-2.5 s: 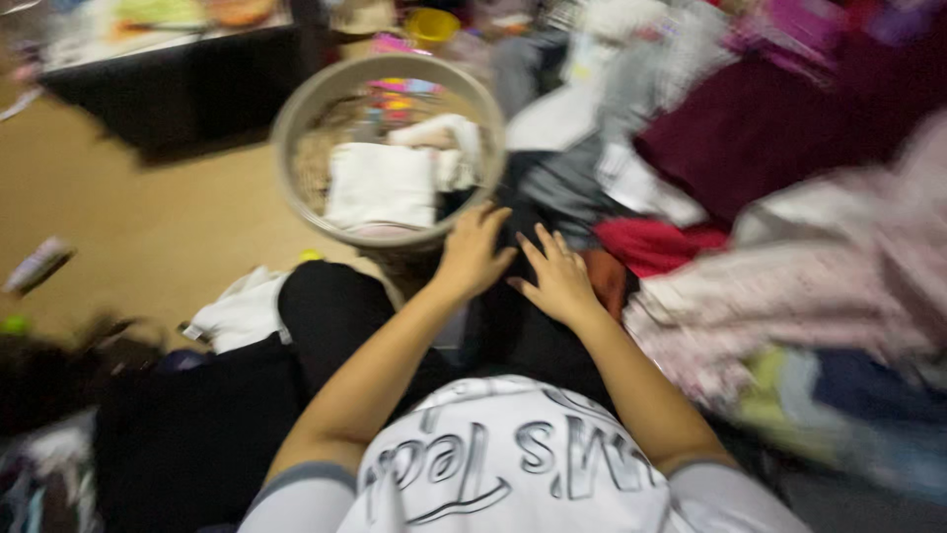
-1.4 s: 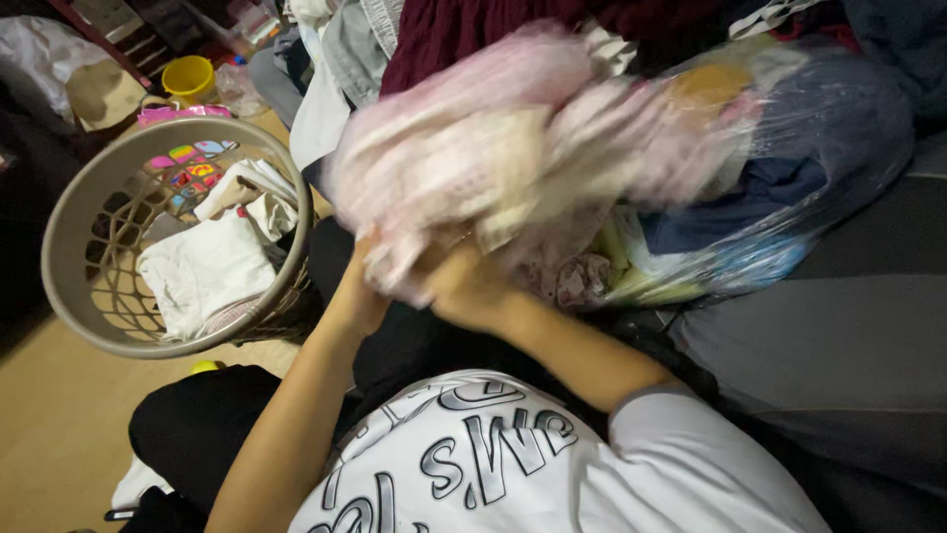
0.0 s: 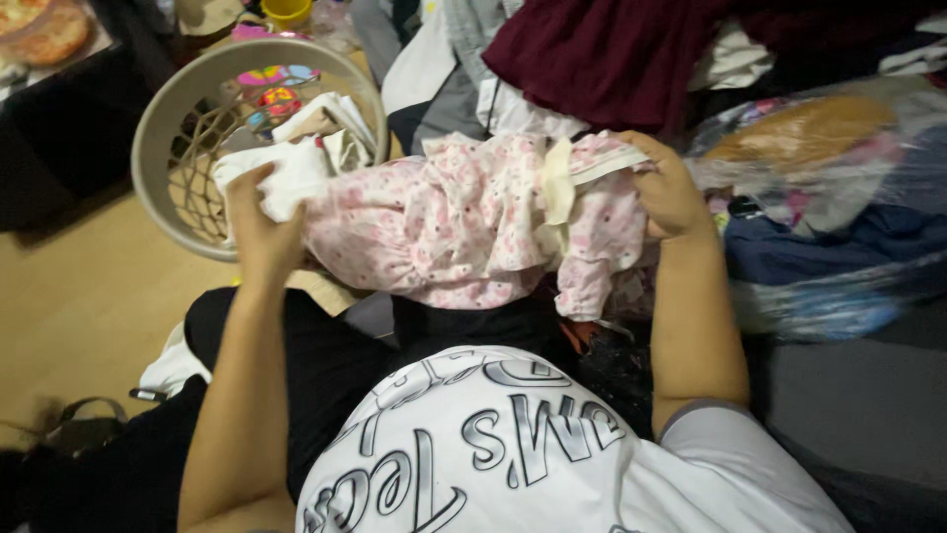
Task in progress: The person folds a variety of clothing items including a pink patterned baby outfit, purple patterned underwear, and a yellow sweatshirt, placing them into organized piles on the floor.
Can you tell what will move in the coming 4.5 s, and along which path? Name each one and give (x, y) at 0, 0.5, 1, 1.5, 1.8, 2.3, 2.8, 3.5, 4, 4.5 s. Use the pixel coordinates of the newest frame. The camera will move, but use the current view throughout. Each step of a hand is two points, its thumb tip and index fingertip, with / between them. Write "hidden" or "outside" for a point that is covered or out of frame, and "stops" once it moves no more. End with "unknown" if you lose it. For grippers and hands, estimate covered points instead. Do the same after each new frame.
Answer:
pink patterned baby dress with cream collar: (473, 219) (448, 226) (316, 196) (371, 230) (371, 229) (375, 232) (375, 238) (344, 257) (346, 258) (335, 264)
left hand: (302, 200)/(268, 163) (381, 233)/(375, 169) outside (240, 305)/(259, 299) (291, 346)/(245, 303) (244, 312)/(203, 309) (232, 345)/(225, 314) (113, 346)/(119, 331) (288, 328)/(278, 295) (160, 340)/(151, 308)
right hand: (616, 176)/(605, 147) (491, 168)/(441, 131) (455, 4)/outside (410, 199)/(408, 135) (412, 246)/(379, 212) (473, 179)/(454, 169) (485, 177)/(467, 176) (414, 263)/(409, 253) (318, 167)/(311, 132) (370, 137)/(377, 132)

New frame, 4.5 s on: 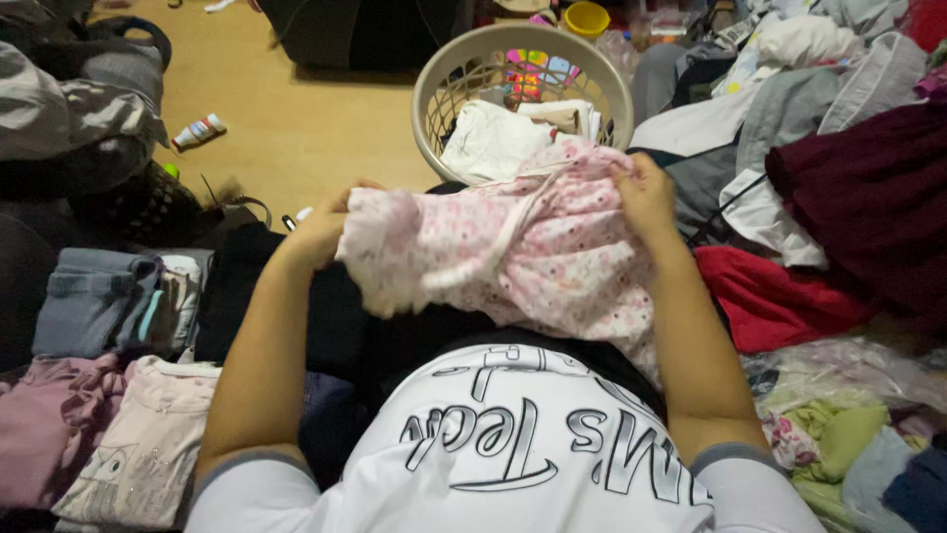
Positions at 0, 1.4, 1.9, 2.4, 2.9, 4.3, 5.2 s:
pink patterned baby dress with cream collar: (521, 249) (562, 258) (544, 264) (525, 265) (542, 258) (524, 258) (525, 257)
left hand: (380, 219)/(389, 194) (504, 291)/(519, 280) (453, 250)/(459, 240) (361, 204)/(354, 203) (410, 238)/(405, 225) (456, 328)/(483, 295) (402, 345)/(417, 325)
right hand: (611, 172)/(616, 171) (488, 269)/(473, 268) (546, 307)/(536, 316) (561, 294)/(560, 290) (440, 294)/(439, 279) (480, 329)/(476, 316) (477, 281)/(471, 262)

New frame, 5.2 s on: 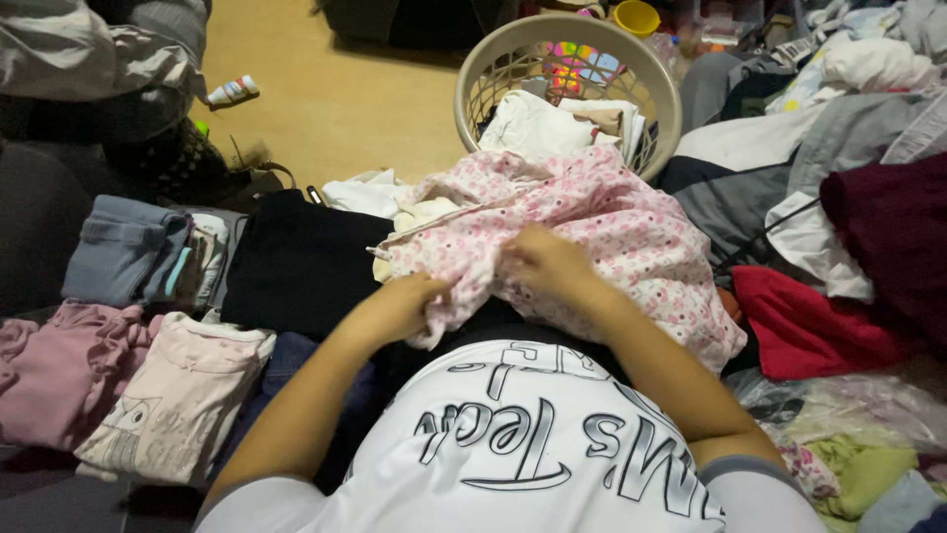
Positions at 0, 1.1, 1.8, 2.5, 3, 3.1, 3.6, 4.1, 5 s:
pink patterned baby dress with cream collar: (570, 249) (557, 273) (564, 279) (565, 257) (576, 263) (578, 265) (573, 263) (598, 259) (604, 269)
left hand: (428, 323)/(445, 305) (544, 235)/(533, 241) (564, 238)/(561, 230) (414, 161)/(400, 160) (440, 159)/(430, 153) (440, 161)/(430, 154) (435, 153)/(424, 153) (547, 200)/(540, 185) (508, 246)/(516, 212)
right hand: (512, 268)/(508, 248) (608, 292)/(604, 286) (577, 258)/(584, 230) (692, 262)/(691, 241) (732, 251)/(741, 243) (733, 247)/(742, 238) (728, 234)/(731, 221) (564, 268)/(572, 220) (612, 238)/(594, 221)

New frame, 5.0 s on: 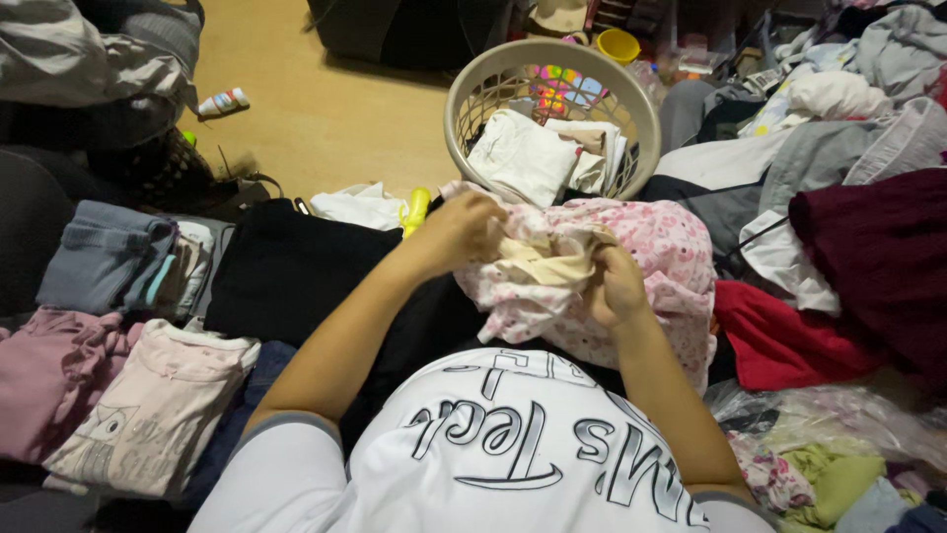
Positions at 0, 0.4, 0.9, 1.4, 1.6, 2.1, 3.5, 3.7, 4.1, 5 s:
pink patterned baby dress with cream collar: (584, 274) (596, 277) (589, 278) (576, 274) (580, 273) (591, 279) (592, 102) (573, 119) (552, 150) (539, 230)
left hand: (493, 253)/(501, 220) (519, 251)/(530, 234) (501, 192)/(509, 195) (469, 162)/(477, 153) (479, 184)/(485, 159) (507, 258)/(509, 233) outside outside (411, 43)/(401, 58) (482, 255)/(493, 228)
right hand: (593, 246)/(576, 230) (618, 233)/(597, 226) (601, 247)/(631, 201) (642, 215)/(647, 195) (644, 214)/(647, 195) (632, 234)/(643, 215) outside (724, 50)/(716, 13) (697, 102)/(705, 73) (622, 288)/(611, 266)

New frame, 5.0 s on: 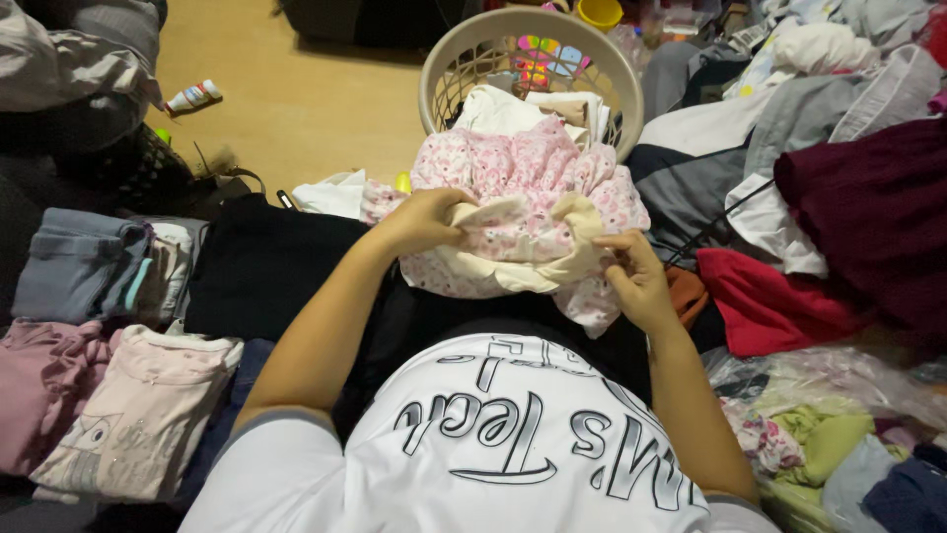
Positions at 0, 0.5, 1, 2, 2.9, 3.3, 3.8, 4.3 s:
left hand: (465, 243)/(475, 215) (450, 264)/(456, 246) (492, 288)/(507, 263) (487, 285)/(494, 278) (500, 288)/(503, 271) (498, 289)/(504, 276) (502, 286)/(506, 273) (499, 279)/(498, 265)
right hand: (608, 270)/(596, 248) (527, 273)/(521, 246) (521, 277)/(523, 270) (513, 290)/(514, 270) (518, 279)/(520, 266) (518, 281)/(520, 266) (523, 271)/(517, 258) (521, 274)/(520, 262)

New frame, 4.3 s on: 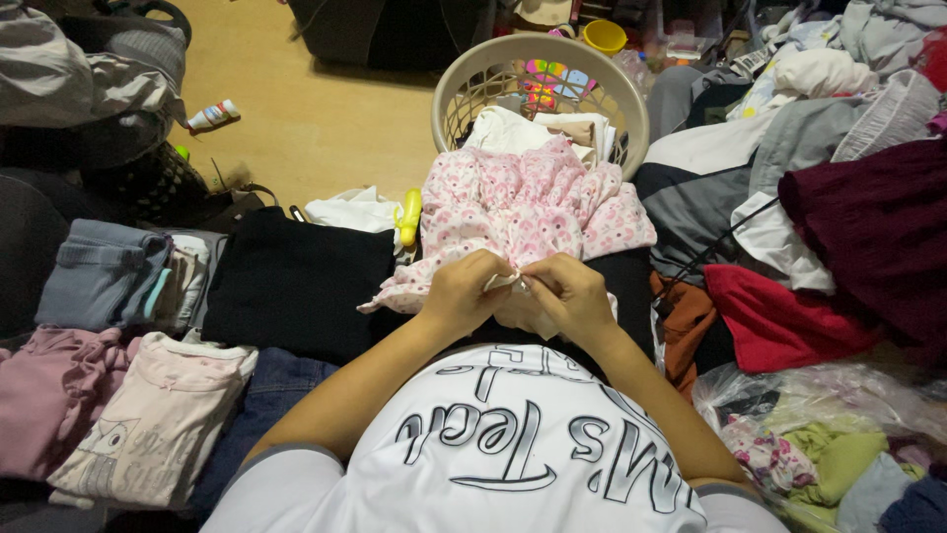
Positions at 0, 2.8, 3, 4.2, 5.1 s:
pink patterned baby dress with cream collar: (527, 222) (700, 72) (567, 196) (537, 237) (542, 197)
left hand: (507, 287)/(506, 273) outside (316, 22)/(332, 28) (423, 334)/(419, 325) (397, 211)/(418, 190)

